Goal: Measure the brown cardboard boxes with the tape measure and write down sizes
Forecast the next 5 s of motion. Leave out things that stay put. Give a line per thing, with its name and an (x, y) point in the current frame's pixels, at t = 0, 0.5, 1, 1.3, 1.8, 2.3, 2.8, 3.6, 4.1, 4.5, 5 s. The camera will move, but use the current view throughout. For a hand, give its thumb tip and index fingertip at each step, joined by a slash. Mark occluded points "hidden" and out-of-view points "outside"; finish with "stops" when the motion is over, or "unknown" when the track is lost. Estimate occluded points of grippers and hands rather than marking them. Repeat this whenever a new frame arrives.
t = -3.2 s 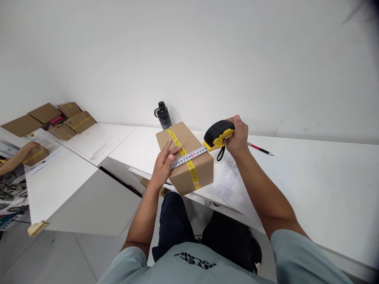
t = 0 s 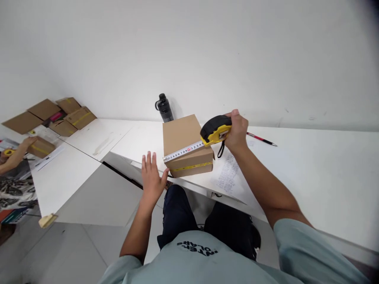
yellow and black tape measure: (216, 130) (224, 127) (215, 130) (228, 126) (218, 130) (215, 129) (201, 134) (204, 131) stops
red and black pen: (261, 140) (261, 140) (261, 140) (261, 140) (261, 140) (261, 140) (261, 140) (258, 134) (277, 142) (265, 141) (263, 141)
left hand: (168, 168)/(156, 152) (181, 162)/(174, 148) (177, 165)/(171, 151) (177, 165)/(171, 152) (176, 165)/(169, 152) (186, 149)/(179, 141) (207, 146)/(192, 124) (205, 143)/(195, 122) (205, 143)/(193, 122) (209, 142)/(195, 124) (211, 147)/(196, 125)
right hand: (238, 108)/(224, 121) (248, 105)/(230, 119) (231, 108)/(223, 124) (248, 104)/(234, 118) (235, 112)/(222, 124) (231, 108)/(224, 123) (211, 113)/(207, 127) (263, 137)/(274, 133) (265, 129)/(261, 136) (249, 135)/(255, 144) (247, 139)/(253, 146)

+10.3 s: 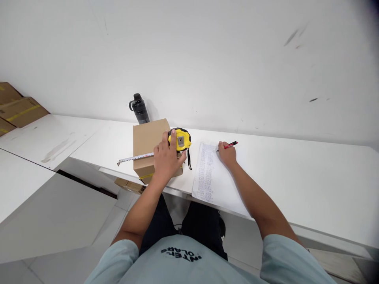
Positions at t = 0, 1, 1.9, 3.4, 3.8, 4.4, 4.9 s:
brown cardboard box with yellow tape: (155, 151) (155, 151) (155, 151) (155, 151) (165, 154) (169, 151) (169, 153)
yellow and black tape measure: (181, 140) (181, 141) (182, 143) (187, 138) (188, 135) (189, 136) (187, 138)
red and black pen: (227, 146) (214, 146) (223, 149) stops
left hand: (181, 151)/(173, 131) (183, 152)/(174, 133) (194, 155)/(180, 135) (135, 157)/(135, 153) (151, 173)/(139, 161) (145, 164)/(147, 151) (170, 181)/(156, 159)
right hand: (220, 143)/(221, 150) (220, 148)/(218, 145) (188, 130)/(183, 132) (194, 124)/(187, 129) (195, 124)/(200, 114) (187, 133)/(195, 120) (183, 142)/(193, 129)

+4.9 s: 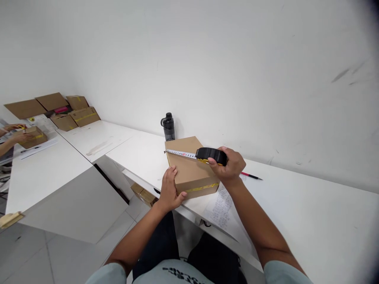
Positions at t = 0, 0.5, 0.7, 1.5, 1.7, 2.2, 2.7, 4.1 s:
brown cardboard box with yellow tape: (191, 167) (184, 178) (183, 176) (174, 178) stops
yellow and black tape measure: (211, 156) (215, 153) (205, 156) (208, 157) (210, 158) (226, 160) (216, 163) (226, 176)
left hand: (187, 195)/(177, 170) (203, 215)/(199, 193) (188, 188)/(191, 185) (177, 157)/(173, 151) (170, 158)/(169, 153) (157, 165)/(156, 158) (151, 163)/(148, 157) (155, 162)/(155, 158)
right hand: (207, 159)/(219, 149) (208, 154)/(222, 145) (205, 151)/(209, 146) (212, 148)/(209, 145) (217, 147)/(213, 145) (235, 148)/(227, 147) (218, 153)/(213, 153) (215, 171)/(226, 169)

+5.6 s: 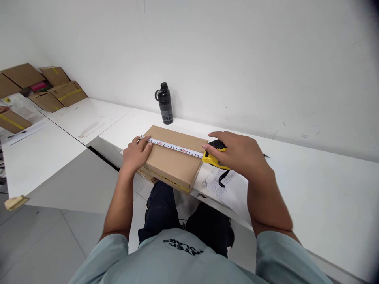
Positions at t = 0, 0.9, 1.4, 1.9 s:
brown cardboard box with yellow tape: (172, 158) (169, 160) (163, 165) (154, 173)
yellow and black tape measure: (217, 155) (249, 140) (248, 140) (248, 145)
left hand: (150, 143)/(148, 136) (143, 149)/(140, 141) (128, 161)/(128, 155) (116, 165)/(120, 171)
right hand: (205, 144)/(208, 138) (247, 124)/(242, 132) (247, 124)/(245, 129) (244, 130)/(242, 137)

